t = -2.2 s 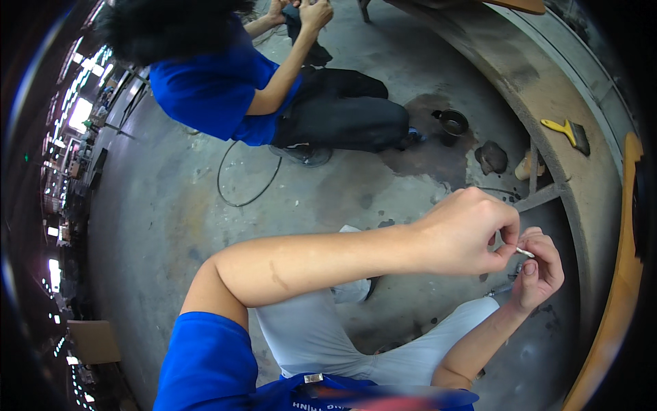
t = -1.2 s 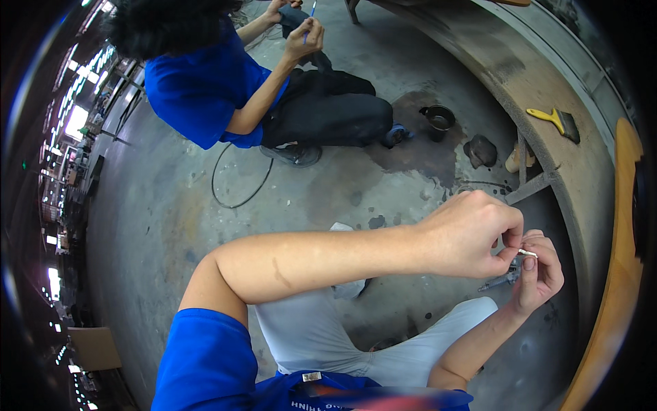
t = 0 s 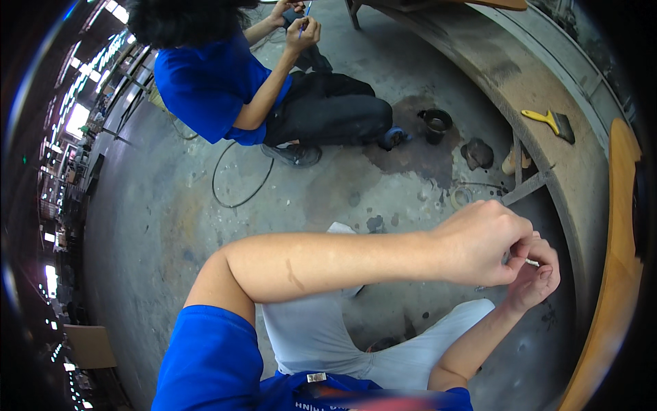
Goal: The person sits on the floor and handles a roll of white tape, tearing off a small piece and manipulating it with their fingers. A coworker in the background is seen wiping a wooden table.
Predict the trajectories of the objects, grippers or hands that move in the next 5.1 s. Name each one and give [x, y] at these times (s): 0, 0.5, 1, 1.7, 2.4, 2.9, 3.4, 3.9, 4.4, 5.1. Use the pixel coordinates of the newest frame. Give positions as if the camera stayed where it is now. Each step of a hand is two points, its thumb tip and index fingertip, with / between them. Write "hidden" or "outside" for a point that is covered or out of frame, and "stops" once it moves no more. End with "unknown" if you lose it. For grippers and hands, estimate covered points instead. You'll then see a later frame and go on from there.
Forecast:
small rolled piece of white tape: [532, 262] [525, 266] [534, 269] [545, 284] [548, 278] [556, 289] [565, 300] hidden hidden hidden
left hand: [512, 261]/[512, 250] [506, 268]/[506, 258] [518, 269]/[516, 260] [535, 280]/[530, 267] [536, 278]/[531, 269] [535, 294]/[533, 285] [553, 305]/[557, 288] [588, 187]/[585, 176] [491, 189]/[490, 180] [476, 178]/[477, 175]
right hand: [539, 264]/[529, 253] [528, 273]/[529, 258] [534, 274]/[534, 266] [556, 282]/[539, 285] [543, 280]/[551, 270] [546, 289]/[545, 288] [590, 264]/[576, 273] [595, 299]/[604, 280] [589, 351]/[602, 320] [600, 341]/[607, 304]

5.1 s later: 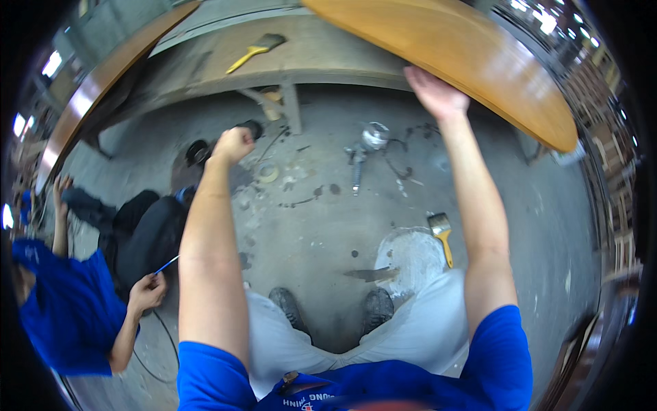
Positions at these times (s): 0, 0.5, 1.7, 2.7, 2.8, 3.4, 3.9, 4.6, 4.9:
small rolled piece of white tape: hidden hidden hidden [355, 344] [357, 341] [478, 303] hidden hidden hidden
left hand: [249, 147]/[248, 145] [269, 146]/[269, 139] [281, 163]/[285, 159] [341, 349]/[339, 335] [352, 346]/[347, 331] [370, 320]/[367, 335] [406, 305]/[376, 284] [238, 363]/[252, 365] outside
right hand: [464, 67]/[430, 55] [457, 83]/[444, 77] [431, 91]/[424, 88] [359, 343]/[365, 342] [367, 339]/[375, 339] [485, 299]/[486, 309] [497, 279]/[471, 290] [535, 242]/[504, 252] [484, 258]/[452, 269]

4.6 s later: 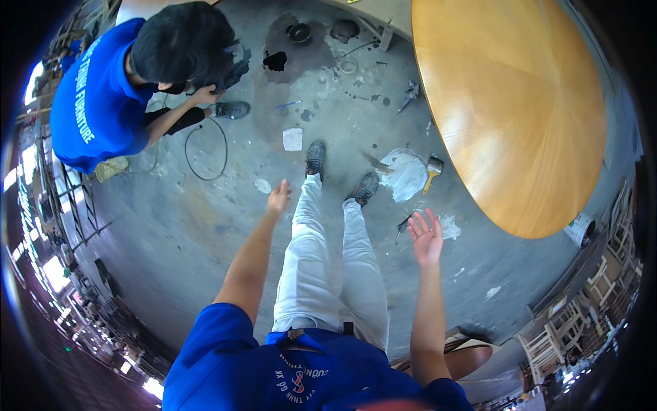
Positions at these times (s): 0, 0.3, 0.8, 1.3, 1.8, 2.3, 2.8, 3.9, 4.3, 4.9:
dark brown stained rag: [345, 30] [345, 30] [345, 30] [345, 30] [339, 28] [332, 25] [322, 41] [294, 68] [283, 57] [272, 26]
left hand: [285, 179]/[288, 182] [275, 219]/[277, 222] [269, 227]/[275, 232] [246, 224]/[249, 231] [274, 237]/[277, 243] [268, 175]/[271, 180] [316, 90]/[331, 91] [277, 99]/[278, 101] [255, 81]/[254, 83] [233, 53]/[235, 50]
right hand: [437, 219]/[425, 209] [406, 200]/[396, 194] [370, 157]/[369, 158] [348, 49]/[352, 51] [346, 46]/[348, 47] [338, 44]/[340, 40] [324, 63]/[328, 63] [294, 79]/[297, 76] [277, 57]/[283, 51] [241, 26]/[243, 20]

